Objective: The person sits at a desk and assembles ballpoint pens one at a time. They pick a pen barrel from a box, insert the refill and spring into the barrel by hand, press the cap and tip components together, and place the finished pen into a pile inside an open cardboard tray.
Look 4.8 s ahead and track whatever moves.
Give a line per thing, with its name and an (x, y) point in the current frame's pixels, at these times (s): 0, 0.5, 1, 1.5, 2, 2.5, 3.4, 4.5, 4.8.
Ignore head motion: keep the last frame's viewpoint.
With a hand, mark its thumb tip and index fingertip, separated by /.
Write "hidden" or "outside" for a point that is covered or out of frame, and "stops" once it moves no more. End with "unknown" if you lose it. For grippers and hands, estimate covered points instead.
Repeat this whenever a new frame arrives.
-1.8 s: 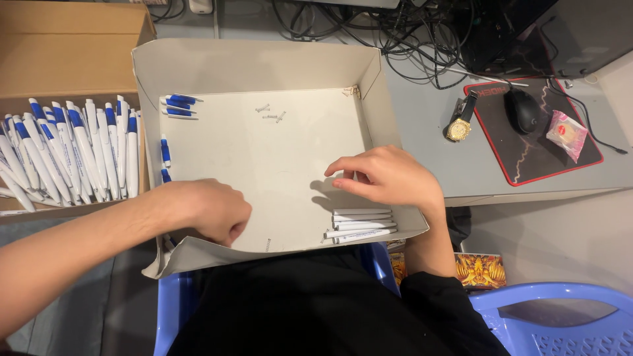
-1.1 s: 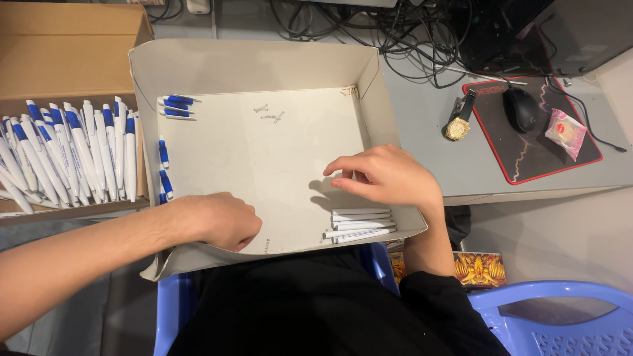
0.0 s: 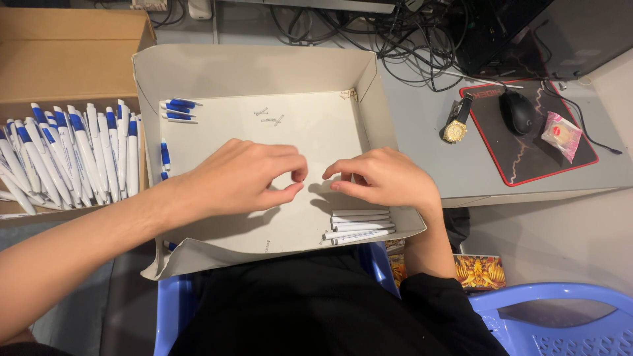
left hand: (294, 187)/(293, 184) (314, 176)/(318, 175) (317, 175)/(320, 175) (314, 173)/(317, 173) (265, 112)/(267, 102) (271, 123)/(279, 113) (272, 119)/(281, 117) (280, 120)/(288, 111) (272, 113)/(287, 105)

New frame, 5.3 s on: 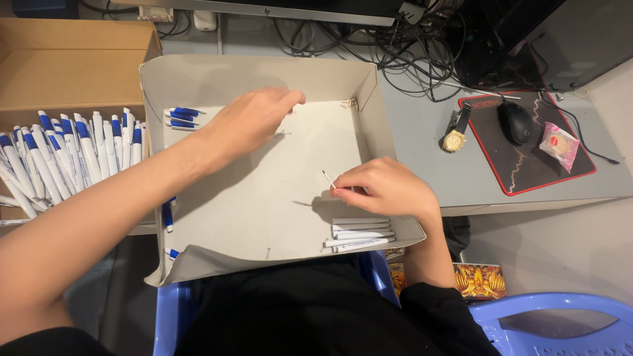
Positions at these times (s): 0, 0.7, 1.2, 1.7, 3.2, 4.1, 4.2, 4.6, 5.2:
thin white pen refill: (329, 180) (328, 178) (326, 180) (325, 181) (290, 199) (292, 197) (301, 192) (311, 177) (311, 174)
white pen barrel: (361, 221) (361, 221) (361, 221) (361, 221) (361, 221) (348, 212) (343, 209) (339, 199) (334, 186)
small metal spring: hidden (314, 162) (317, 169) hidden hidden hidden hidden (314, 175) (316, 175)
left hand: (272, 117)/(289, 112) (292, 146)/(289, 161) (292, 152)/(295, 166) (297, 155)/(298, 169) (282, 189)/(278, 190) (295, 191)/(290, 192) (296, 191)/(296, 192) (305, 177)/(298, 183) (303, 171)/(286, 179)
right hand: (340, 190)/(337, 200) (341, 187)/(342, 202) (340, 189)/(350, 204) (340, 189)/(345, 203) (341, 217)/(344, 210) (347, 216)/(349, 211) (346, 214)/(346, 210) (343, 204)/(344, 200) (340, 188)/(339, 186)

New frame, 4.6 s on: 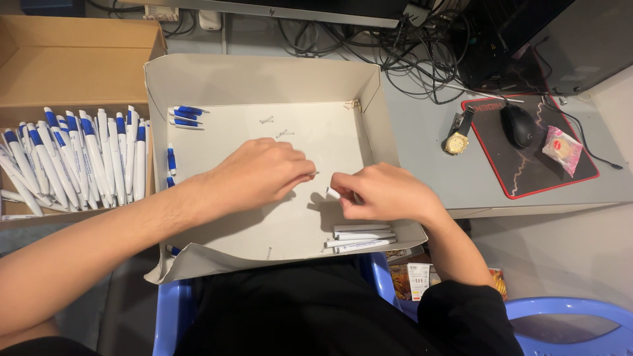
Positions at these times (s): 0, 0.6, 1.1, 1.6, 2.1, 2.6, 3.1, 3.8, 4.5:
white pen barrel: (341, 198) (337, 184) (333, 187) (332, 189) (316, 177) (310, 176) (298, 171) (294, 181) (290, 190)
left hand: (308, 175)/(301, 182) (306, 169)/(290, 177) (308, 183)/(294, 182) (310, 183)/(305, 180) (287, 172)/(286, 165) (282, 170)/(281, 165) (283, 166)/(280, 161) (279, 178)/(289, 183) (287, 183)/(289, 188)
right hand: (345, 203)/(347, 199) (343, 187)/(342, 184) (340, 189)/(338, 184) (336, 195)/(339, 191) (339, 193)/(341, 193) (338, 192)/(339, 196) (341, 195)/(337, 195) (340, 197)/(336, 196) (338, 205)/(327, 189)

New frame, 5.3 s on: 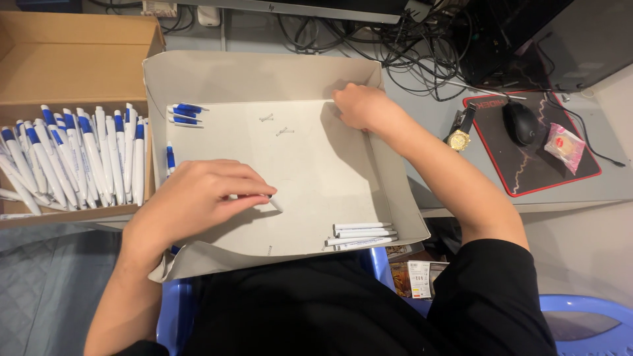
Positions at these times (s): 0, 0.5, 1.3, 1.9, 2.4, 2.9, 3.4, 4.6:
white pen barrel: (274, 204) (278, 207) (280, 211) (284, 209) stops
small pen click insert: hidden hidden hidden (295, 192) (288, 206) (289, 209) (289, 209) hidden
left hand: (263, 197)/(272, 200) (276, 211)/(293, 207) (278, 214)/(291, 212) (280, 210)/(288, 211) (280, 209)/(290, 211) (282, 207)/(289, 211) (280, 207)/(288, 210) (280, 205)/(292, 206)
right hand: (347, 113)/(340, 98) (353, 111)/(350, 103) (350, 113)/(349, 113) (306, 188)/(296, 190) (298, 203)/(286, 210) stops

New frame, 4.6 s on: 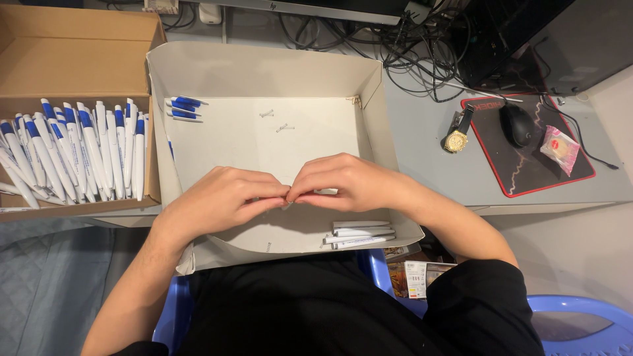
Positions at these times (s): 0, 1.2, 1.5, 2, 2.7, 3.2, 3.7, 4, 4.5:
white pen barrel: (287, 204) (284, 202) (284, 202) (285, 198) (287, 199) (289, 198) (292, 200) (295, 199) (311, 183)
left hand: (281, 202)/(293, 203) (278, 198)/(288, 201) (278, 197)/(286, 201) (244, 173)/(250, 163) (177, 160)/(179, 170) (174, 153)/(171, 162) (172, 150)/(170, 160) (177, 145)/(176, 149) (207, 143)/(223, 138)
right hand: (298, 199)/(287, 206) (293, 196)/(285, 200) (294, 196)/(286, 198) (296, 197)/(279, 184) (297, 195)/(284, 195) (297, 197)/(282, 192) (298, 204)/(284, 198) (296, 204)/(294, 200) (302, 188)/(308, 191)

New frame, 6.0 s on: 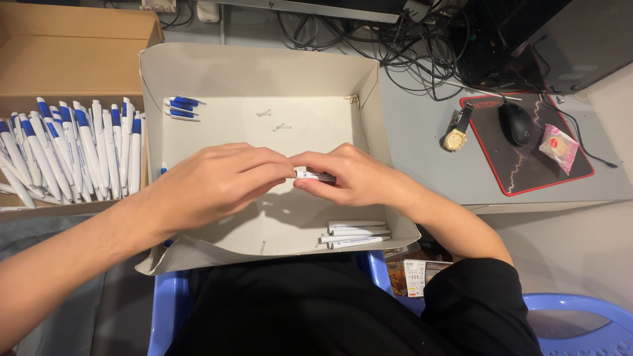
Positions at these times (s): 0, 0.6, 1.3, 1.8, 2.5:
blue pen cap with clicker: hidden (288, 178) (283, 182) (284, 176) (273, 170)
right hand: (300, 184)/(286, 172) (301, 181)/(277, 157) (300, 182)/(273, 159) (301, 179)/(273, 154) (311, 177)/(286, 151)

